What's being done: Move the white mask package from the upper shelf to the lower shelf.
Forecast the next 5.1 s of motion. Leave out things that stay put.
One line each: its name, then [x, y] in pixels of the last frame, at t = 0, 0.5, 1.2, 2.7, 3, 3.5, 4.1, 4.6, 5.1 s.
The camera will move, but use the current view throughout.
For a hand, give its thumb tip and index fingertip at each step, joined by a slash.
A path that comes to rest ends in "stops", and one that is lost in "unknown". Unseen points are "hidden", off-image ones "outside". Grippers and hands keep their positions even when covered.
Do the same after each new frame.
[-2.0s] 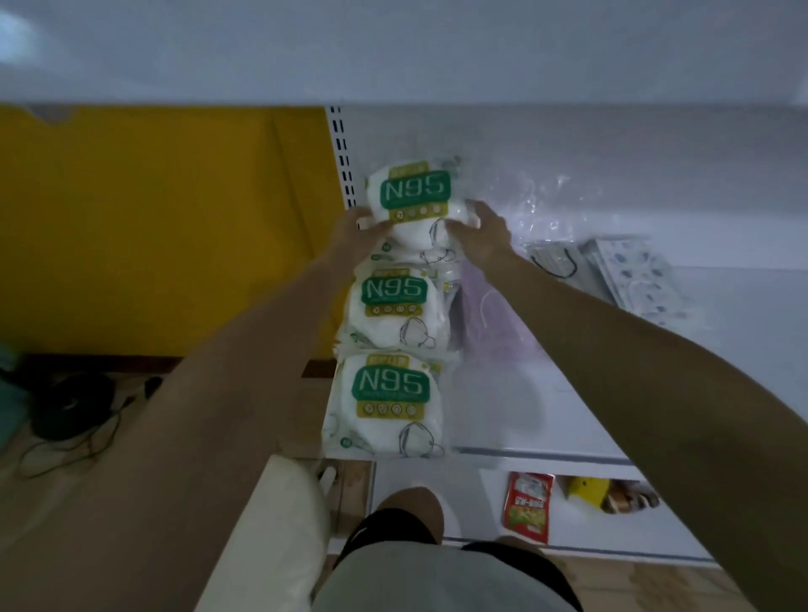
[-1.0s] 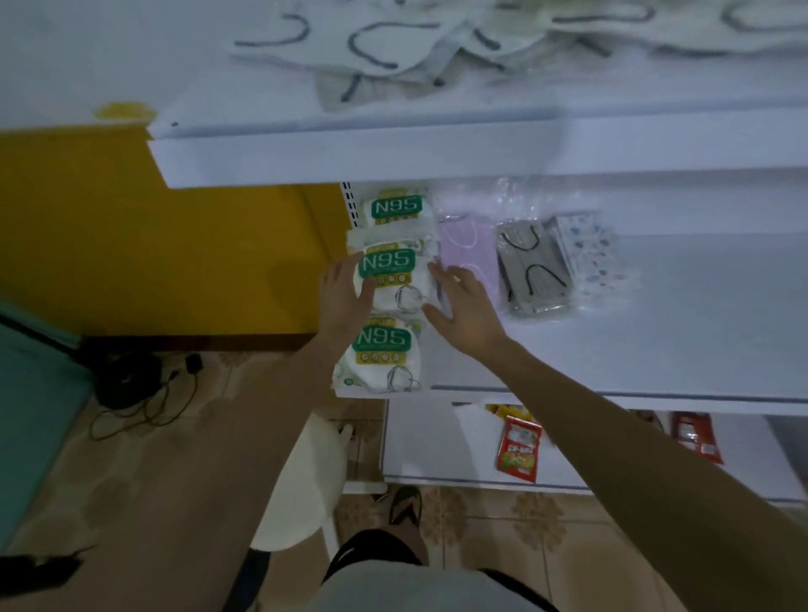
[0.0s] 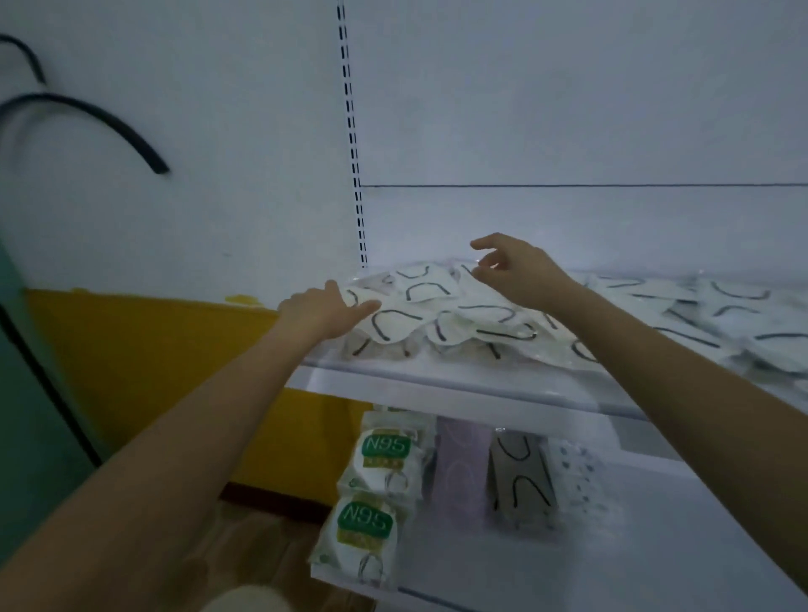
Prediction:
white mask packages with black ear loops: [385, 317] [366, 313] [444, 217] [397, 251] [402, 242] [408, 236] [383, 216] [406, 241] [413, 225]
left hand: [377, 303]/[328, 286] [365, 311]/[343, 267] [427, 198]/[408, 191] [375, 240]/[381, 217] [380, 233]/[385, 207] [396, 210]/[397, 200] [372, 215]/[362, 181] [390, 234]/[390, 208] [411, 194]/[416, 196]
right hand: [471, 267]/[467, 244] [424, 290]/[441, 266] [461, 225]/[478, 201] [512, 290]/[538, 273] [518, 283]/[526, 256] [537, 203]/[543, 182] [479, 288]/[521, 271] [485, 294]/[516, 263] [417, 198]/[459, 168]

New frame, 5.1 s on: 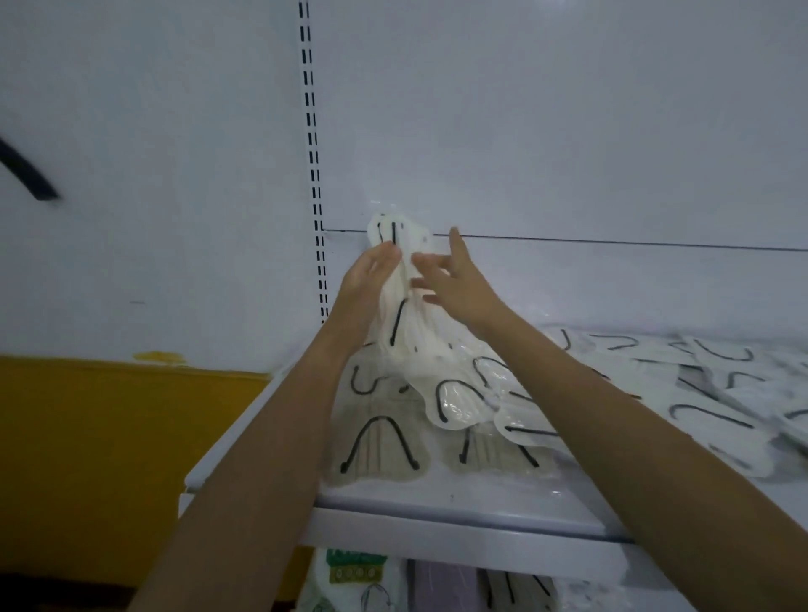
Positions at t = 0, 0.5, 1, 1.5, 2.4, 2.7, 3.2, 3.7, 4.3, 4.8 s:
white mask packages with black ear loops: [401, 284] [391, 292] [411, 300] [393, 300] [373, 287] [362, 282] [445, 259] [440, 302] [442, 321] [477, 309]
left hand: [404, 250]/[402, 249] [384, 290]/[365, 249] [395, 260]/[400, 264] [368, 289]/[356, 253] [364, 279]/[346, 254] [345, 277]/[301, 216] [439, 245]/[424, 220] [433, 286]/[423, 244] [423, 312]/[393, 244] [471, 271]/[440, 258]
right hand: [412, 255]/[455, 219] [450, 298]/[458, 290] [466, 277]/[478, 258] [444, 339]/[482, 317] [442, 353]/[476, 317] [482, 318]/[494, 276] [476, 226]/[521, 183] [591, 401]/[564, 335] [556, 391]/[565, 330] [530, 292]/[554, 246]

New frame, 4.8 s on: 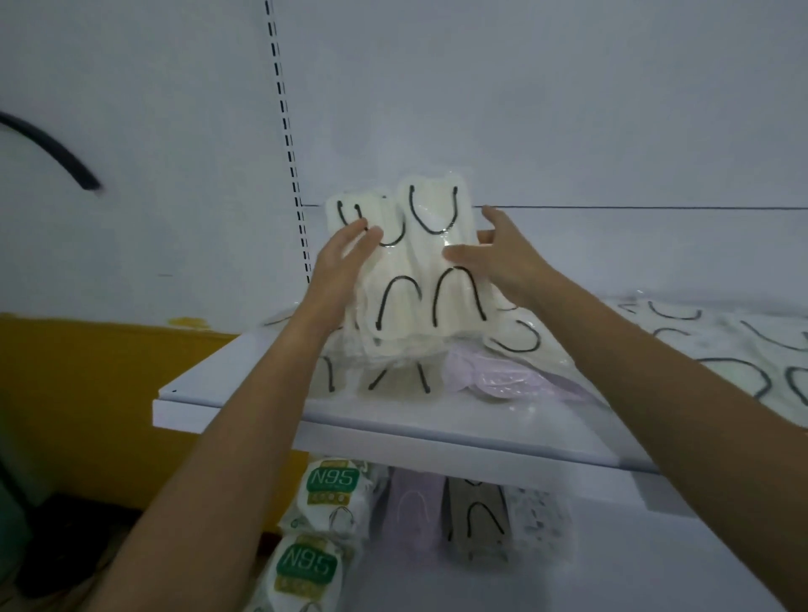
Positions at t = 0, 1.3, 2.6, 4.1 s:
white mask packages with black ear loops: [401, 268] [464, 264] [452, 264] [472, 221]
left hand: [383, 232]/[371, 224] [471, 244]/[451, 211] [435, 261]/[439, 222] [448, 173]/[433, 177]
right hand: [443, 251]/[482, 211] [469, 169]/[472, 172] [567, 327]/[618, 280] [503, 214]/[556, 158]

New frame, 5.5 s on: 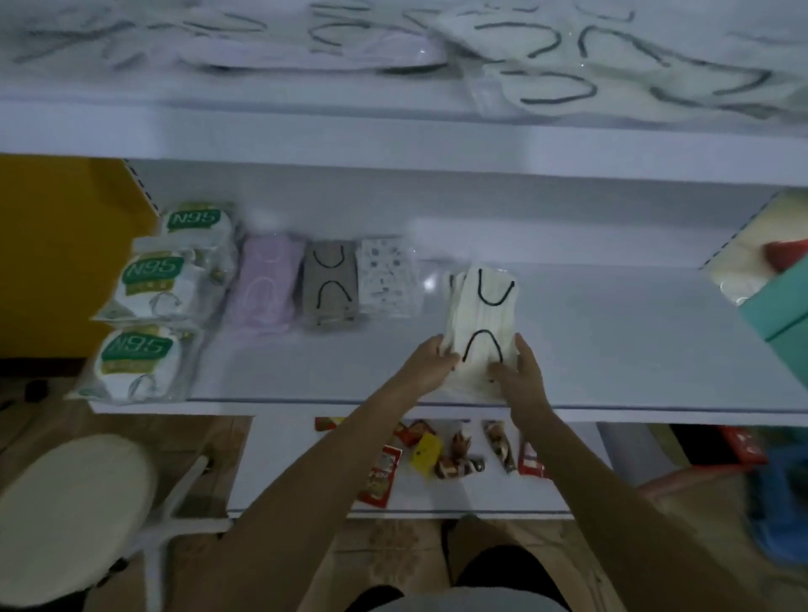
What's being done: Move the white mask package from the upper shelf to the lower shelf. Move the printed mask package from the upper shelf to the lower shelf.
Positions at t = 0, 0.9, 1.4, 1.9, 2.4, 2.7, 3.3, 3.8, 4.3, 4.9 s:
white mask packages with black ear loops: [482, 326] [463, 297] stops
blue-patterned printed mask packages: hidden hidden [767, 28] [767, 28] outside outside outside outside outside outside
left hand: [455, 354]/[458, 350] [420, 346]/[411, 326] [560, 235]/[575, 200] [605, 18]/outside outside outside outside outside outside outside
right hand: [492, 364]/[512, 336] [480, 306]/[502, 277] [696, 201]/[661, 171] outside outside outside outside outside outside outside

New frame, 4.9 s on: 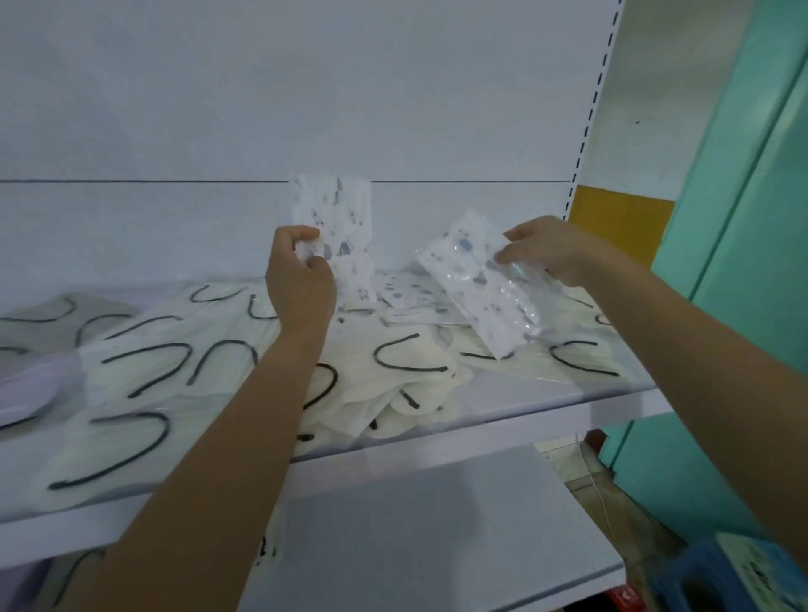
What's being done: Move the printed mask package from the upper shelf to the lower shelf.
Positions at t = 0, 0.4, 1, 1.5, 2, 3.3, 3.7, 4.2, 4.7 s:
blue-patterned printed mask packages: [335, 241] [298, 245] [291, 248] [349, 231] [347, 246] [334, 245] [324, 247] [338, 229] [279, 249]
left hand: [304, 265]/[311, 232] [272, 272]/[273, 239] [266, 270]/[260, 239] [350, 248]/[342, 231] [347, 253]/[271, 192] [327, 267]/[288, 201] [318, 266]/[295, 213] [327, 234]/[307, 192] [280, 212]/[278, 206]
right hand: [495, 254]/[501, 239] [395, 282]/[411, 278] [412, 227]/[418, 214] [365, 222]/[362, 206] [408, 235]/[397, 206] [437, 293]/[434, 270] [411, 321]/[428, 276] [399, 329]/[412, 286] [393, 229]/[383, 194]

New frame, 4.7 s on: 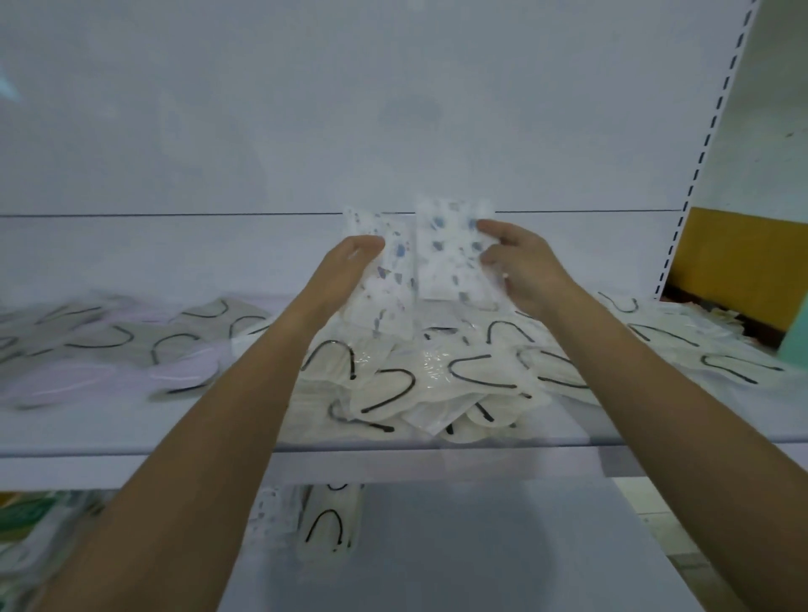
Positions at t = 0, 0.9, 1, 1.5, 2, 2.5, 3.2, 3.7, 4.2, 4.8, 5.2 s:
blue-patterned printed mask packages: [381, 271] [340, 282] [347, 291] [326, 276] [348, 275] [410, 250] [343, 280] outside outside outside [213, 551]
left hand: [384, 241]/[382, 235] [327, 285]/[315, 244] [334, 291]/[327, 250] [315, 277]/[292, 240] [344, 265]/[316, 234] [372, 231]/[381, 223] [297, 298]/[275, 233] outside outside [154, 605]/[164, 555] [195, 553]/[195, 525]
right hand: [480, 258]/[473, 226] [424, 300]/[419, 282] [414, 309]/[412, 291] [467, 252]/[468, 234] [528, 219]/[532, 208] [491, 274]/[504, 264] [413, 258]/[416, 240] outside/[56, 610] outside [231, 577]/[192, 569] [221, 553]/[249, 538]

